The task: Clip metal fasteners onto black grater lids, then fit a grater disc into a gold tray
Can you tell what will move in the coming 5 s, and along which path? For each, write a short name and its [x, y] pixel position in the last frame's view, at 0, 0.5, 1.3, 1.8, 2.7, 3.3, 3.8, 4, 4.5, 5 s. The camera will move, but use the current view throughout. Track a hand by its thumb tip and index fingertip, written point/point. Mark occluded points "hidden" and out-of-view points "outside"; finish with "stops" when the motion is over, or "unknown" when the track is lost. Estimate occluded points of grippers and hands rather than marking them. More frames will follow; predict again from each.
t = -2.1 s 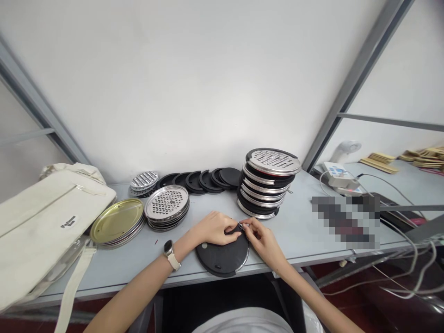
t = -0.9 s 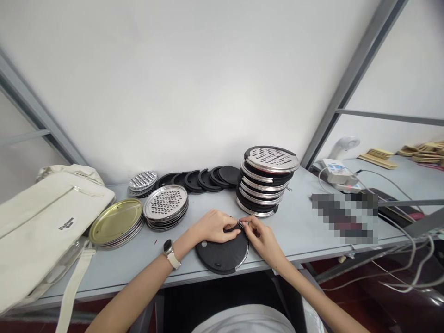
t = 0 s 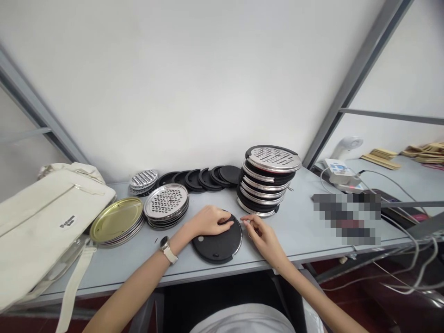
black lid with grater disc: [217, 238] [219, 245] [220, 248] [219, 244] [220, 248] [220, 248] [217, 239] [218, 244] [219, 248] [220, 249]
left hand: [232, 223]/[221, 226] [234, 234]/[223, 233] [235, 233]/[223, 233] [234, 231]/[224, 232] [235, 234]/[224, 233] [235, 234]/[226, 232] [231, 224]/[223, 226] [233, 230]/[226, 230] [235, 235]/[227, 234] [234, 235]/[226, 234]

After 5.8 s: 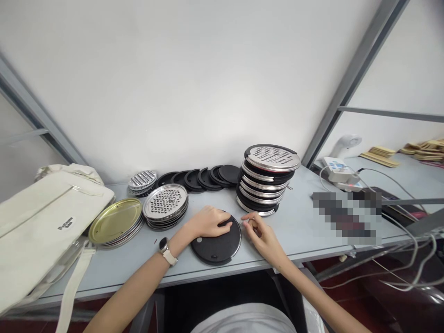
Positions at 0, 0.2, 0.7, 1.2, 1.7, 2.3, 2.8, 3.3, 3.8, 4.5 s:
black lid with grater disc: [216, 240] [218, 246] stops
left hand: [230, 225]/[222, 226] [233, 232]/[226, 232] [235, 236]/[229, 235] [234, 235]/[225, 234] stops
right hand: [245, 223]/[244, 222] [245, 221]/[246, 225] [241, 227]/[237, 226] [241, 230]/[236, 227] [241, 232]/[236, 226] [241, 229]/[237, 230] [245, 223]/[243, 223] [244, 222]/[241, 224] [238, 219]/[239, 221] [237, 220]/[240, 226]

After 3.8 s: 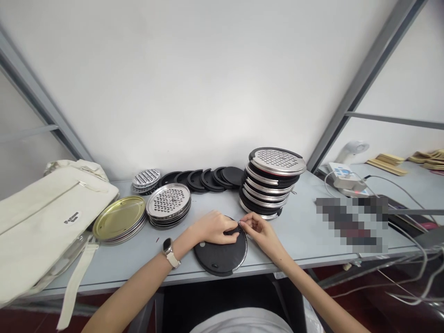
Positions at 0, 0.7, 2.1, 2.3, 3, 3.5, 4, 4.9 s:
black lid with grater disc: [221, 248] [221, 247] [218, 238] [219, 245] [220, 247] [221, 245] [216, 235] [219, 241]
small metal clip: [240, 223] [240, 223] [243, 218] [242, 221] [239, 223] [240, 223] [246, 229] [250, 223]
left hand: [236, 234]/[227, 233] [236, 234]/[226, 233] [231, 222]/[223, 225] [235, 231]/[225, 232] [235, 233]/[225, 232] [235, 232]/[226, 232] [231, 223]/[222, 225] [232, 221]/[225, 225]
right hand: [241, 221]/[242, 223] [239, 222]/[243, 228] [246, 218]/[246, 220] [244, 220]/[246, 224] [241, 223]/[240, 226] [242, 224]/[242, 227] [250, 228]/[249, 231] [257, 227]/[253, 224]

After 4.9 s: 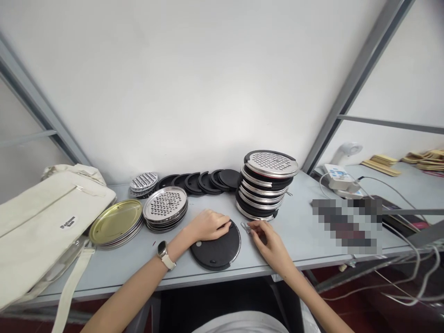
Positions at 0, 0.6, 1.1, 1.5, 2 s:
left hand: [229, 224]/[222, 228] [222, 212]/[217, 220] [218, 205]/[211, 214] stops
right hand: [253, 230]/[249, 226] [221, 278]/[215, 250] [224, 272]/[218, 248] [251, 232]/[244, 228] [244, 224]/[237, 225]

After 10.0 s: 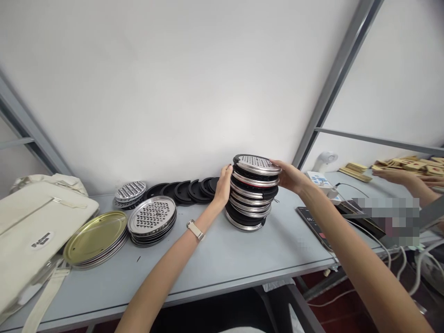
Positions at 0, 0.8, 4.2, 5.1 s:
right hand: [269, 161]/[266, 166] [266, 159]/[266, 158] [259, 169]/[260, 173] [257, 171]/[262, 174]

